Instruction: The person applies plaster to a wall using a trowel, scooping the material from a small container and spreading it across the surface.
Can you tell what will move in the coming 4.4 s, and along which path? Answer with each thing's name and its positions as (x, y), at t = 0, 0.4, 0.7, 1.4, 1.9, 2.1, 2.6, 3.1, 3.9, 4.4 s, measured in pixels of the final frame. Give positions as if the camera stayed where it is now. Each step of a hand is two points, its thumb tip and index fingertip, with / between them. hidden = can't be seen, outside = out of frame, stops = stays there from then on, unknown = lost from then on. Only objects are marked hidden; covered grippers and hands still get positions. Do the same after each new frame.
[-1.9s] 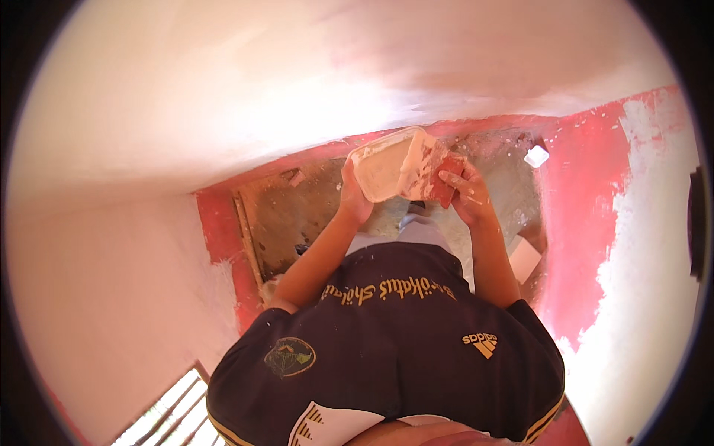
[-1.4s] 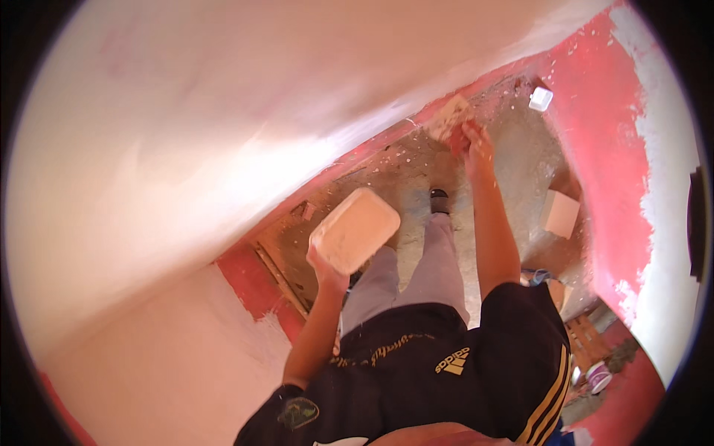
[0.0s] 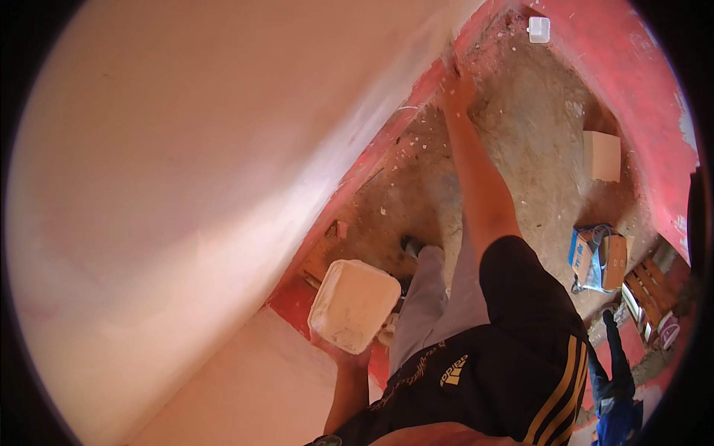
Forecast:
white plastic plaster tub: (354, 306) (350, 300) (352, 307) (319, 328) (311, 333) (310, 329) (320, 331) (318, 328) (295, 322) (307, 312)
red plaster scraper: (450, 61) (402, 147) (423, 62) (335, 191) (340, 183) (368, 194) (330, 201) (331, 183) (345, 216) (369, 113)
left hand: (311, 323)/(325, 296) (304, 315)/(320, 285) (308, 326)/(324, 297) (289, 354)/(296, 321) (284, 357)/(292, 328) (280, 356)/(287, 326) (289, 354)/(297, 325) (288, 348)/(297, 322) (271, 345)/(281, 318) (276, 333)/(289, 306)
right hand: (430, 74)/(431, 64) (413, 156)/(410, 148) (409, 94)/(410, 91) (343, 193)/(343, 190) (341, 194)/(341, 176) (362, 193)/(360, 186) (343, 207)/(338, 190) (338, 189)/(338, 166) (348, 219)/(342, 209) (367, 144)/(366, 124)

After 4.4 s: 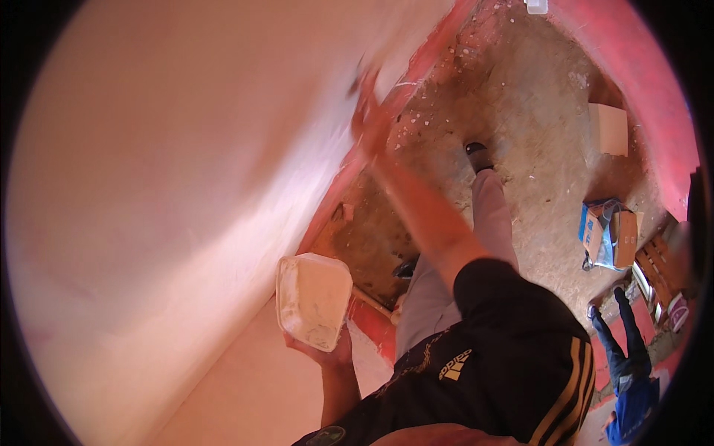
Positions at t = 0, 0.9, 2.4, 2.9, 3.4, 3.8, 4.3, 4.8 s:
white plastic plaster tub: (314, 301) (315, 308) (318, 337) (312, 333) (313, 325) (296, 326) (296, 316) (306, 319)
red plaster scraper: (366, 89) (337, 171) (374, 134) (362, 190) (337, 168) (421, 81) (358, 191) (369, 85)
left hand: (283, 325)/(295, 297) (291, 329)/(300, 304) (296, 349)/(302, 330) (284, 349)/(294, 326) (284, 340)/(295, 318) (285, 345)/(278, 321) (302, 344)/(260, 316) (264, 337)/(283, 305)
right hand: (366, 121)/(364, 101) (344, 174)/(345, 171) (373, 144)/(373, 139) (359, 193)/(359, 181) (335, 190)/(333, 180) (418, 90)/(422, 79) (361, 193)/(357, 176) (362, 112)/(372, 89)

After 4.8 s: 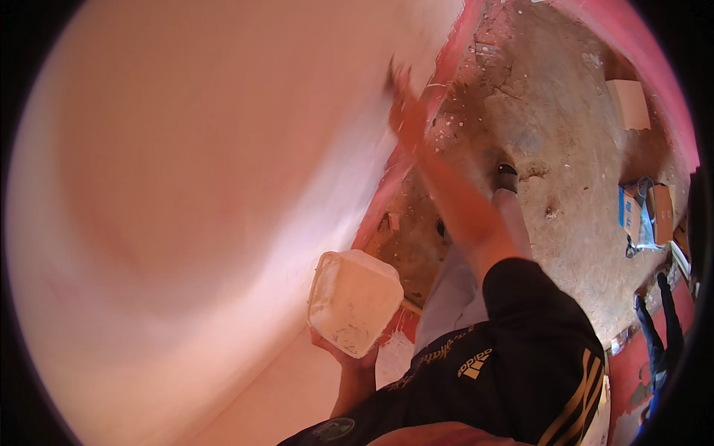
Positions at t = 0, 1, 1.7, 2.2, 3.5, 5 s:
white plastic plaster tub: (354, 302) (337, 324) (331, 323) (360, 309) (461, 358) (391, 332)
red plaster scraper: (398, 84) (416, 175) (425, 198) (492, 180) (465, 394) (382, 363)
left hand: (309, 320)/(331, 288) (310, 338)/(320, 316) (325, 339)/(315, 323) (346, 334)/(338, 310) (392, 366)/(416, 331) (347, 342)/(357, 316)
right hand: (395, 109)/(402, 87) (412, 166)/(414, 153) (431, 204)/(433, 198) (516, 179)/(513, 172) (473, 394)/(445, 392) (381, 362)/(366, 359)

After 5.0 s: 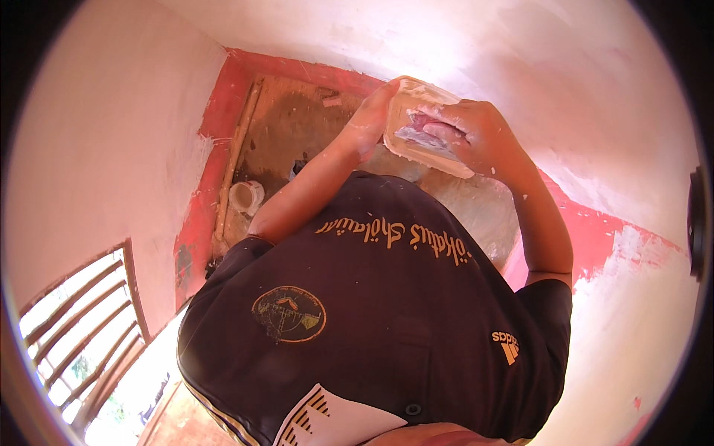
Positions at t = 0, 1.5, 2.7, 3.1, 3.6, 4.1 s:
white plastic plaster tub: (430, 127) (474, 129) (400, 88) (398, 89) (400, 84) (407, 80)
red plaster scraper: (430, 130) (585, 135) (544, 30) (611, 78) (597, 63) (587, 48)
left hand: (395, 80)/(418, 88) (434, 95)/(455, 98) (352, 59)/(381, 61) (353, 61)/(381, 64) (350, 59)/(377, 61) (354, 59)/(382, 56)
right hand: (437, 130)/(424, 111) (590, 146)/(598, 137) (546, 45)/(566, 39) (602, 77)/(620, 77) (587, 68)/(605, 64) (575, 57)/(596, 52)

